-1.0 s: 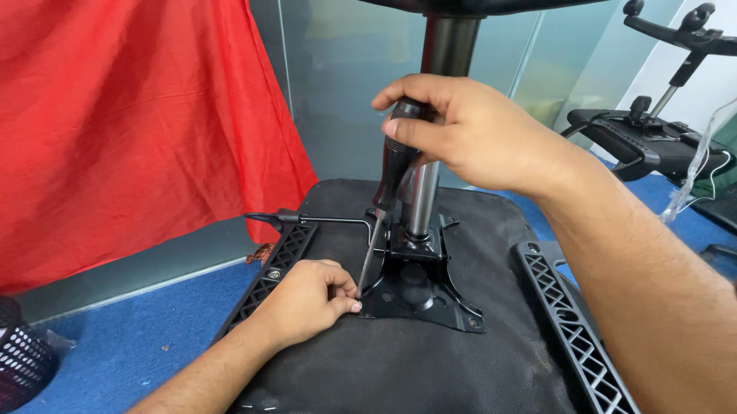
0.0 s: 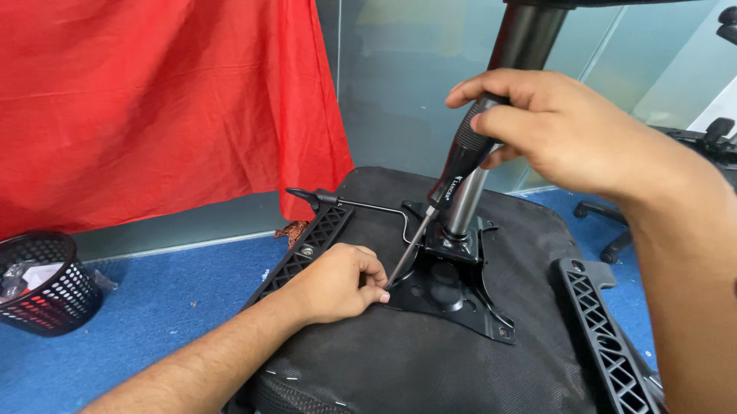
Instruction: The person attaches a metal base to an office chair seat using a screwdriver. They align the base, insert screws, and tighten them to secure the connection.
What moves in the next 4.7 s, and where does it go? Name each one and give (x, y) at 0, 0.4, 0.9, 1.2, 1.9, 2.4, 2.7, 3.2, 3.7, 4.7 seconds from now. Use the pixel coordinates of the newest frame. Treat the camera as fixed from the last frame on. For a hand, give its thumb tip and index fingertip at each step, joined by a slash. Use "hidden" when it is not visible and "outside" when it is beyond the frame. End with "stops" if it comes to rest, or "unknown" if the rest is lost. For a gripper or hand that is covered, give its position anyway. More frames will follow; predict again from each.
right hand: (474, 118)/(451, 105) (463, 120)/(475, 131) (455, 126)/(475, 138) (470, 130)/(448, 110) (447, 122)/(457, 117) (453, 120)/(457, 110) (444, 122)/(431, 87) (465, 116)/(449, 106) (458, 106)/(444, 97) (446, 98)/(438, 106)

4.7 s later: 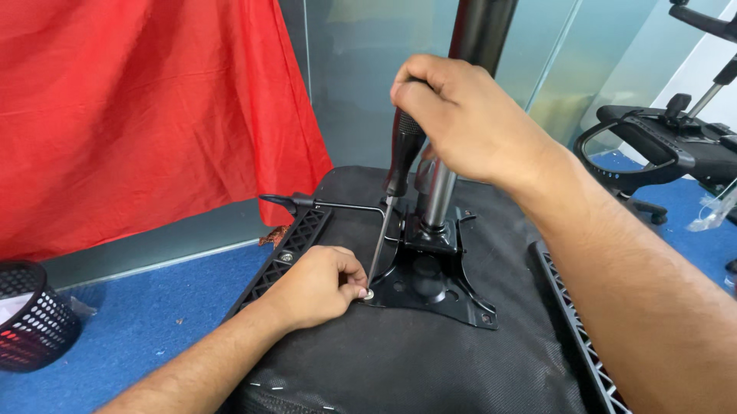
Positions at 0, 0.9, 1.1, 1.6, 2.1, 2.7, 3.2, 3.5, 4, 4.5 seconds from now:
right hand: (398, 95)/(393, 103) (399, 112)/(413, 119) (406, 103)/(429, 124) (400, 111)/(430, 126) (392, 122)/(412, 118) (399, 117)/(432, 125) (389, 120)/(390, 109) (400, 106)/(415, 118) (384, 110)/(417, 123) (396, 108)/(418, 123)

